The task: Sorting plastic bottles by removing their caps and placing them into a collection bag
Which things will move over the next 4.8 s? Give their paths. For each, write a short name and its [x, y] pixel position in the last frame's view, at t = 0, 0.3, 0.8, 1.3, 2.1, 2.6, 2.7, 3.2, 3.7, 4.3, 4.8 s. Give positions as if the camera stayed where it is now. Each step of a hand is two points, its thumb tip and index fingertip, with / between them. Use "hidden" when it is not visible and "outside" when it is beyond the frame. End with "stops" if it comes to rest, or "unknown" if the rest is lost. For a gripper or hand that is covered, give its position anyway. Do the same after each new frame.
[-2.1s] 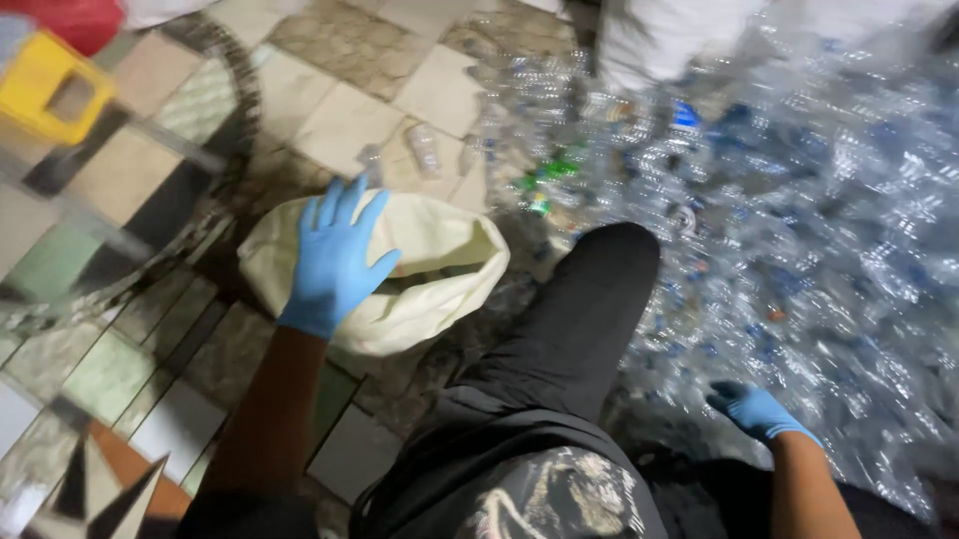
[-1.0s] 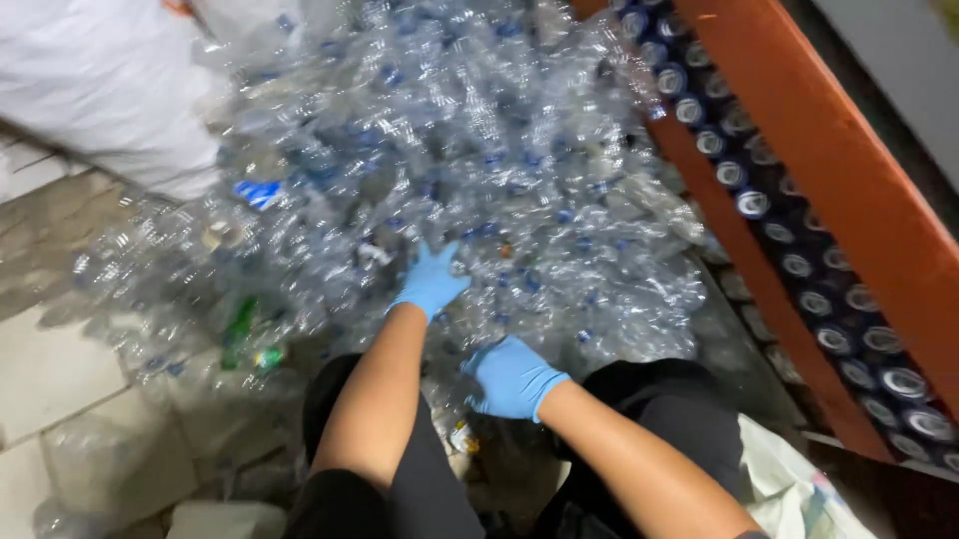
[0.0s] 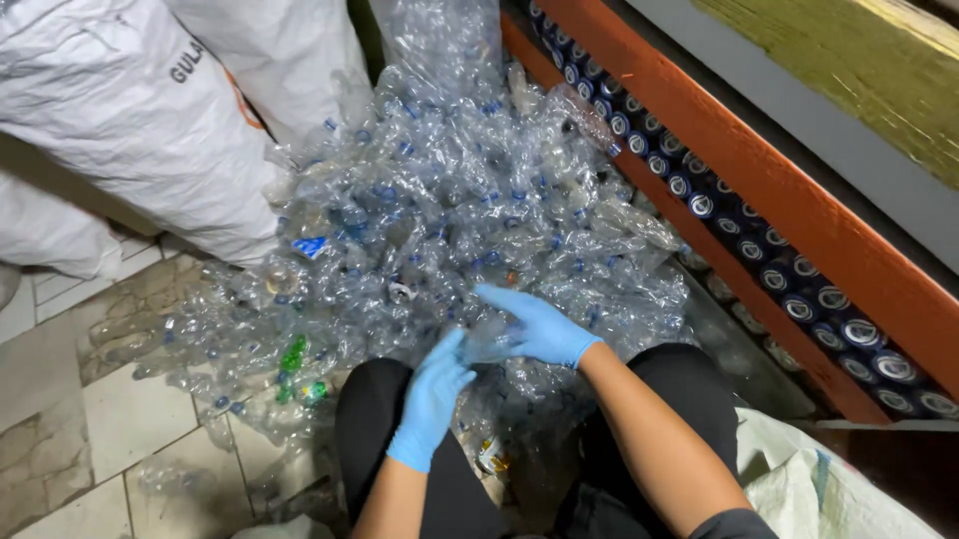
clear plastic bottle with blue neck ring: [487, 341] [482, 381] [498, 413] [520, 425] [533, 408] [521, 411] [521, 418] [514, 460] [481, 462] outside hidden
left hand: [446, 356]/[459, 329] [502, 422]/[452, 366] [494, 445]/[473, 394] [520, 474]/[518, 451] [527, 442]/[521, 404] [508, 433]/[502, 384] [514, 437]/[507, 418] [530, 517]/[538, 493] [484, 519]/[468, 469] outside [373, 507]/[359, 465]
right hand: [492, 350]/[476, 291] [478, 338]/[482, 343] [507, 384]/[511, 353] [528, 399]/[526, 385] [549, 356]/[556, 361] [529, 382]/[526, 376] [525, 400]/[521, 388] [489, 487]/[484, 457] [517, 454]/[481, 413] [518, 396]/[497, 392] [512, 368]/[497, 364]

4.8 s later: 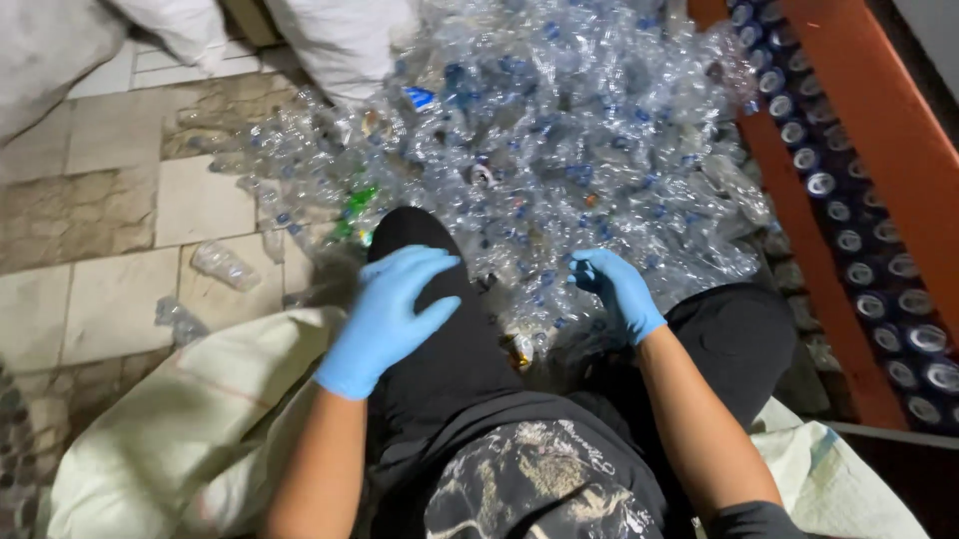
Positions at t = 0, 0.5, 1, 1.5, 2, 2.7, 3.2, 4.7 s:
clear plastic bottle with blue neck ring: hidden hidden hidden [633, 151] [557, 251] [582, 266] [586, 257] [585, 234]
left hand: [457, 300]/[459, 260] [550, 295]/[546, 286] [544, 287]/[539, 290] [548, 274]/[548, 254] [546, 267]/[558, 205] [602, 306]/[591, 292] [600, 298]/[567, 241] [584, 281]/[575, 186]
right hand: [590, 256]/[575, 250] [623, 184]/[628, 171] [625, 123]/[645, 103] [621, 161]/[627, 136] [568, 261]/[558, 247] [583, 256]/[602, 203] [581, 219]/[597, 212] [597, 179]/[620, 177]

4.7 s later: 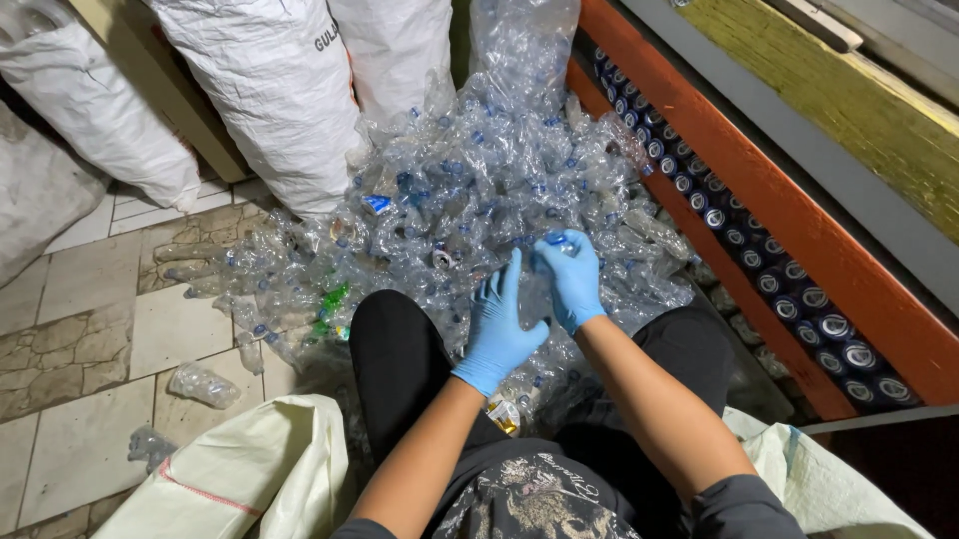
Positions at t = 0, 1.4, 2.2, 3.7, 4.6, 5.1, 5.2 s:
clear plastic bottle with blue neck ring: [533, 286] [521, 288] [516, 284] [472, 290] hidden hidden hidden
left hand: [541, 325]/[516, 248] [520, 332]/[526, 311] [533, 312]/[530, 290] [472, 313]/[457, 279] [392, 390]/[356, 340] unknown
right hand: [533, 241]/[552, 236] [507, 264]/[519, 265] [510, 254]/[496, 237] [521, 266]/[512, 272] [518, 300]/[513, 301] [511, 342]/[509, 342] [528, 350]/[526, 349]

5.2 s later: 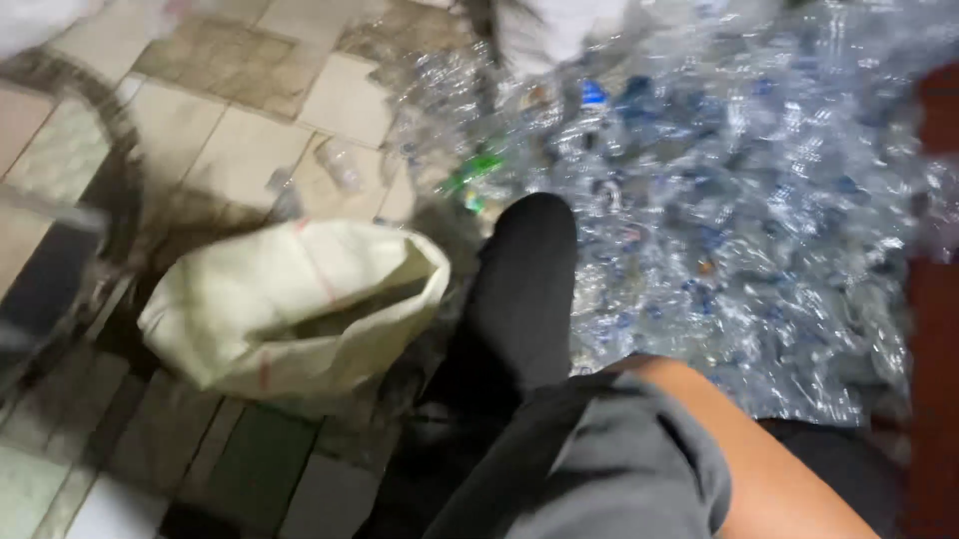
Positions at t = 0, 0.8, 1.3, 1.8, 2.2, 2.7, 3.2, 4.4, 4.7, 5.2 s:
clear plastic bottle with blue neck ring: hidden hidden hidden [784, 193] [843, 186] [746, 245] [744, 248] [759, 300] [762, 296] [768, 278]
right hand: [647, 325]/[643, 321] [640, 306]/[643, 305] [771, 206]/[821, 190] [784, 197]/[829, 178] [854, 189]/[889, 173] [811, 242]/[787, 250] [731, 237]/[773, 230] [787, 296]/[761, 238] [795, 277]/[774, 225] [812, 253]/[832, 237]

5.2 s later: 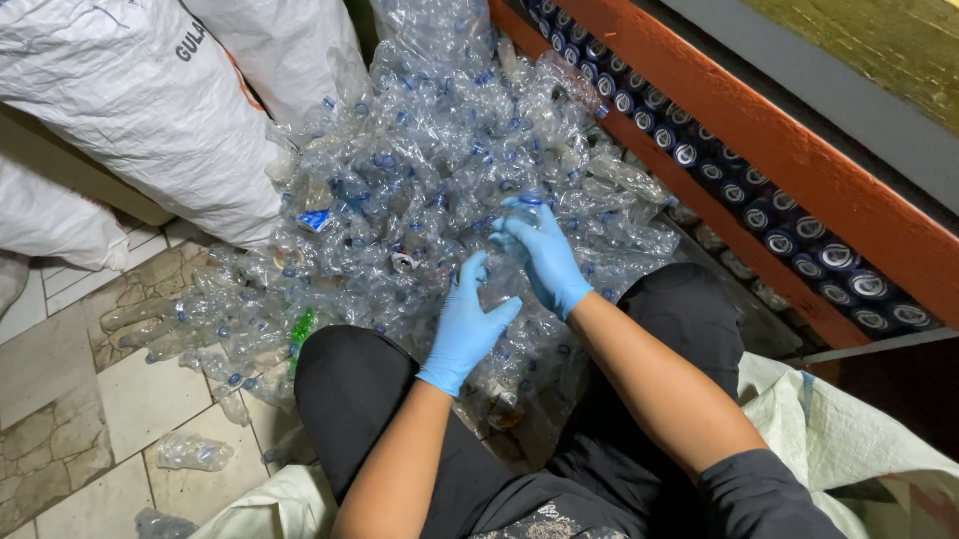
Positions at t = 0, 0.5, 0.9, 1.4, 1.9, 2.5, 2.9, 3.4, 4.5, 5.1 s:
clear plastic bottle with blue neck ring: [503, 262] [495, 276] [498, 311] [505, 274] [498, 278] [493, 300] [510, 276] [487, 289] [507, 302] [507, 291]
left hand: [521, 302]/[485, 251] [495, 321]/[491, 304] [503, 380]/[512, 366] [514, 305]/[483, 260] [498, 322]/[486, 309] [514, 367]/[521, 351] [514, 312]/[488, 261] [481, 322]/[480, 316] [491, 300]/[529, 331] [522, 326]/[501, 327]
right hand: [506, 223]/[508, 201] [487, 267]/[481, 229] [497, 312]/[460, 282] [510, 236]/[521, 214] [483, 272]/[479, 227] [494, 296]/[462, 261] [515, 235]/[526, 219] [473, 286]/[467, 252] [510, 276]/[479, 269] [510, 252]/[506, 251]

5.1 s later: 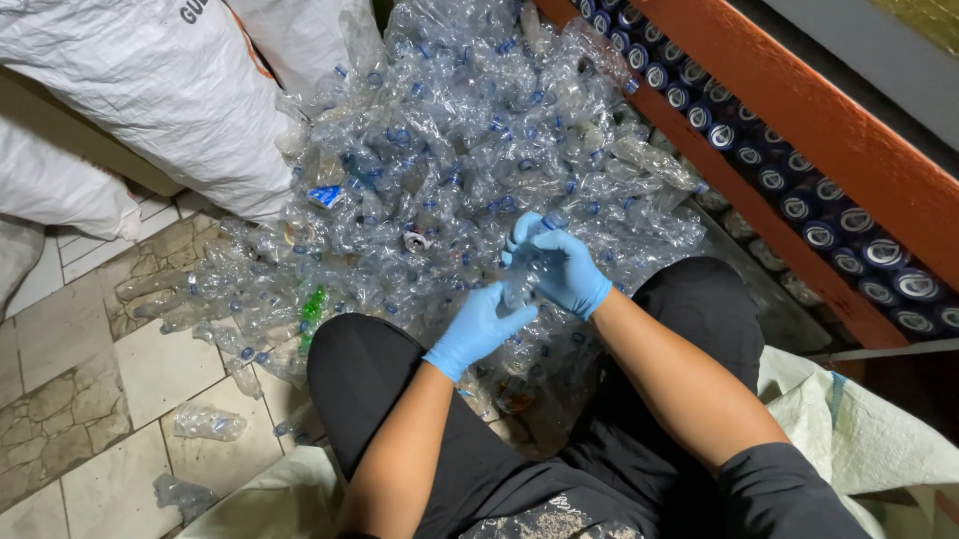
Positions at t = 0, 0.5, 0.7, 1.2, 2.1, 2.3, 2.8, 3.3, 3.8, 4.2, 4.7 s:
clear plastic bottle with blue neck ring: [524, 275] [529, 315] [531, 301] [410, 341] outside outside hidden hidden hidden hidden hidden
left hand: [538, 313]/[516, 312] [539, 385]/[529, 389] [556, 353]/[546, 345] [393, 381]/[385, 348] outside outside [319, 453]/[291, 419] [503, 277]/[501, 248] [515, 283]/[513, 269] [509, 283]/[506, 271] [502, 271]/[488, 222]
right hand: [529, 235]/[525, 234] [561, 294]/[539, 286] [542, 286]/[524, 279] [523, 251]/[492, 246] [242, 534]/[206, 535] [253, 512]/[217, 513] [345, 333]/[323, 319] [506, 205]/[504, 193] [530, 171]/[533, 139] [550, 174]/[531, 148] [516, 171]/[528, 156]

